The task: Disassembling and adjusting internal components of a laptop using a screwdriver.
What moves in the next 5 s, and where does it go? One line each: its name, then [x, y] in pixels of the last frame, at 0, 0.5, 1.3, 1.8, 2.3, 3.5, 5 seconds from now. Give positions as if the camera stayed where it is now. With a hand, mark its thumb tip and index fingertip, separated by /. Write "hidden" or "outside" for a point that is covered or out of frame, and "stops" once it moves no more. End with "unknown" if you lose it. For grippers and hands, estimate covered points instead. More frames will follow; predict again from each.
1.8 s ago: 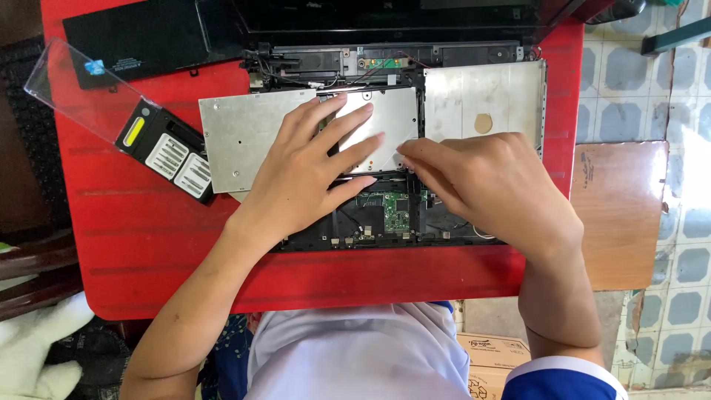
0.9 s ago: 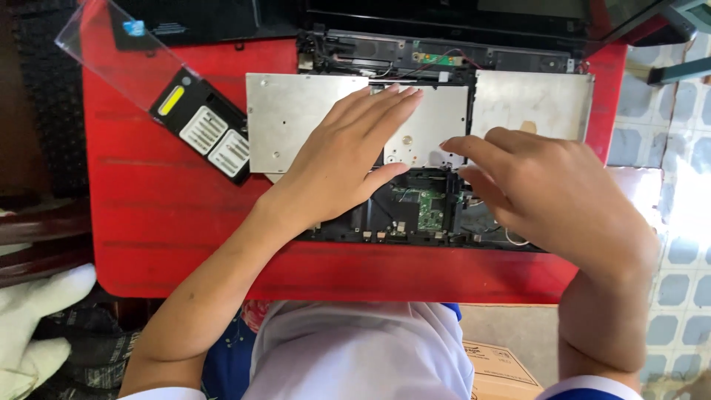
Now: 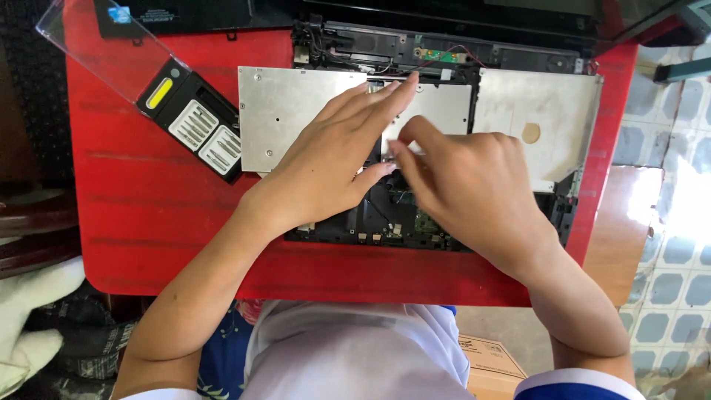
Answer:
white precision screwdriver: hidden hidden [423, 149] [443, 150] [436, 160] [456, 141] [438, 121]
left hand: [392, 164]/[414, 78] [384, 145]/[413, 84] [392, 142]/[416, 82] [398, 144]/[415, 84] [388, 144]/[419, 90] [409, 155]/[420, 94] [409, 159]/[404, 109]
right hand: [399, 146]/[424, 153] [406, 155]/[391, 141] [417, 148]/[403, 138] [431, 140]/[414, 137] [422, 156]/[406, 141] [429, 139]/[423, 117] [416, 110]/[401, 96]

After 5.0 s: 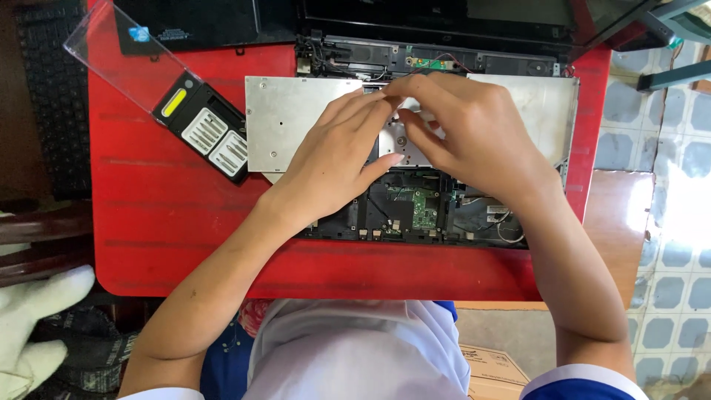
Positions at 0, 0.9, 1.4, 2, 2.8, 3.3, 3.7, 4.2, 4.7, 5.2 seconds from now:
white precision screwdriver: [427, 119] [404, 98] hidden hidden [495, 149] [498, 144] [490, 109] [503, 124] [503, 110] [504, 106]
left hand: [403, 158]/[397, 111] [402, 156]/[399, 99] [399, 160]/[392, 101] [399, 150]/[419, 113] [394, 156]/[428, 136] [409, 168]/[427, 136] [409, 164]/[430, 131] [410, 163]/[429, 132] [408, 164]/[427, 137] [406, 167]/[426, 140]
right hand: [406, 110]/[392, 97] [392, 99]/[387, 83] [400, 110]/[383, 81] [486, 105]/[463, 86] [462, 128]/[456, 108] [462, 124]/[456, 113] [491, 97]/[470, 88] [467, 104]/[461, 89] [473, 103]/[472, 81] [476, 112]/[470, 77]

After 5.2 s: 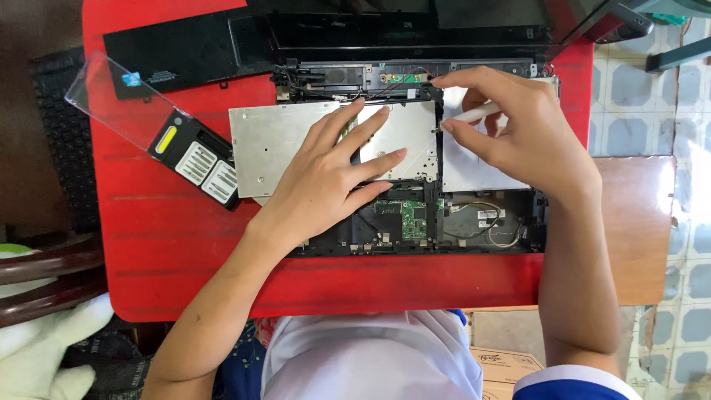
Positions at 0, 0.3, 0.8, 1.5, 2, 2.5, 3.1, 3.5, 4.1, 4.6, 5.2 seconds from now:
white precision screwdriver: [475, 114] [493, 97] [560, 72] [433, 78] [431, 82] [429, 84] hidden hidden [431, 89] [457, 76] [485, 99]
left hand: [388, 180]/[404, 153] [388, 181]/[404, 155] [388, 181]/[407, 156] [406, 192]/[403, 151] [411, 200]/[428, 157] [406, 197]/[425, 159] [406, 195]/[425, 158] [406, 195]/[426, 160] [407, 193]/[426, 162] [409, 188]/[424, 155] [405, 207]/[428, 152]
right hand: [449, 122]/[438, 89] [463, 111]/[472, 110] [520, 71]/[502, 67] [400, 95]/[426, 95] [409, 86]/[417, 81] [407, 82]/[420, 84] [400, 75]/[433, 87] [421, 95]/[391, 63] [413, 84]/[394, 66] [426, 73]/[423, 69] [466, 99]/[470, 92]

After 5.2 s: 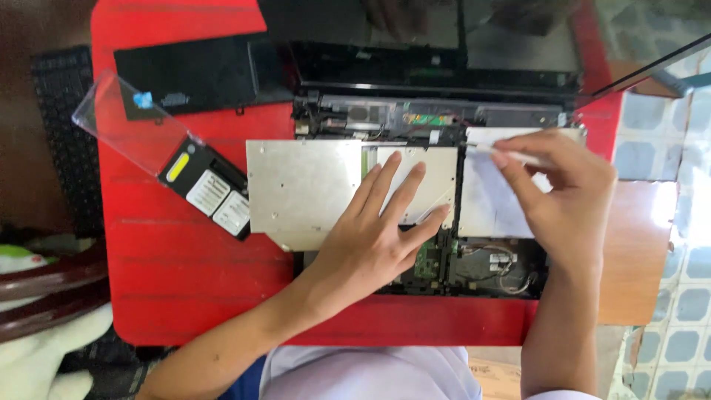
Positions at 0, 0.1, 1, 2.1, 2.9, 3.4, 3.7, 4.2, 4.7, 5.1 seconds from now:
white precision screwdriver: [513, 156] [511, 163] [497, 175] [509, 171] [498, 173] [492, 161] [510, 157] [541, 149] [504, 185] [494, 182]
left hand: [419, 245]/[451, 204] [420, 241]/[448, 204] [434, 236]/[450, 203] [432, 233]/[460, 196] [433, 233]/[458, 198] [432, 237]/[456, 198] [432, 236]/[454, 203] [433, 235]/[456, 197] [436, 228]/[458, 199] [437, 228]/[460, 198]
right hand: [493, 152]/[498, 146] [491, 158]/[494, 154] [481, 167]/[485, 172] [488, 159]/[490, 163] [483, 157]/[486, 166] [480, 141]/[489, 153] [480, 131]/[490, 141] [529, 128]/[528, 141] [491, 168]/[488, 164] [470, 172]/[486, 176]

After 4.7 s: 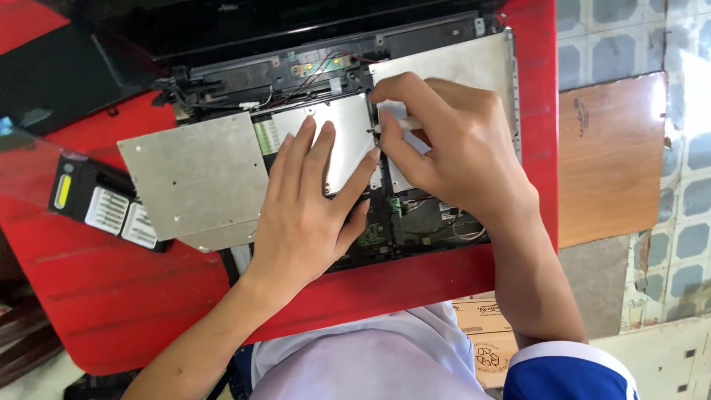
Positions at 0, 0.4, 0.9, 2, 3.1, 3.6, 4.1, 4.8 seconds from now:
white precision screwdriver: [407, 124] [398, 124] [386, 127] [387, 120] [386, 128] [384, 128] [393, 124] [421, 145]
right hand: [386, 107]/[382, 103] [367, 119]/[389, 118] [357, 131]/[362, 91] [364, 114]/[367, 98] [370, 111]/[362, 107] [364, 108]/[358, 104] [375, 107]/[362, 87] [390, 126]/[389, 110]

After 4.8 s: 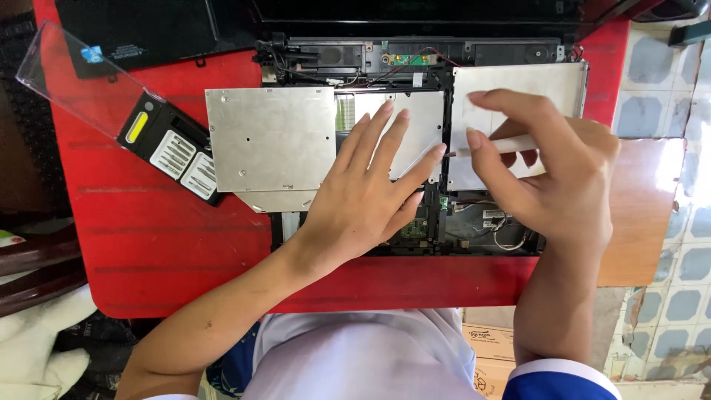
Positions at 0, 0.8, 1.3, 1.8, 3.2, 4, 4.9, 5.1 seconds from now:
white precision screwdriver: [502, 146] [504, 147] [481, 157] [486, 155] [464, 194] hidden [492, 159] [485, 172]
left hand: [422, 188]/[442, 147] [395, 186]/[415, 186] [346, 354]/[343, 357] [372, 336]/[352, 313] [431, 159]/[448, 112] [399, 155]/[408, 141] [409, 174]/[412, 150] [411, 175]/[413, 150]
right hand: [475, 124]/[480, 107] [489, 127]/[477, 119] [464, 141]/[455, 132] [465, 141]/[457, 129] [446, 191]/[440, 179] [445, 184]/[456, 187] [457, 157]/[461, 155] [453, 170]/[454, 166]

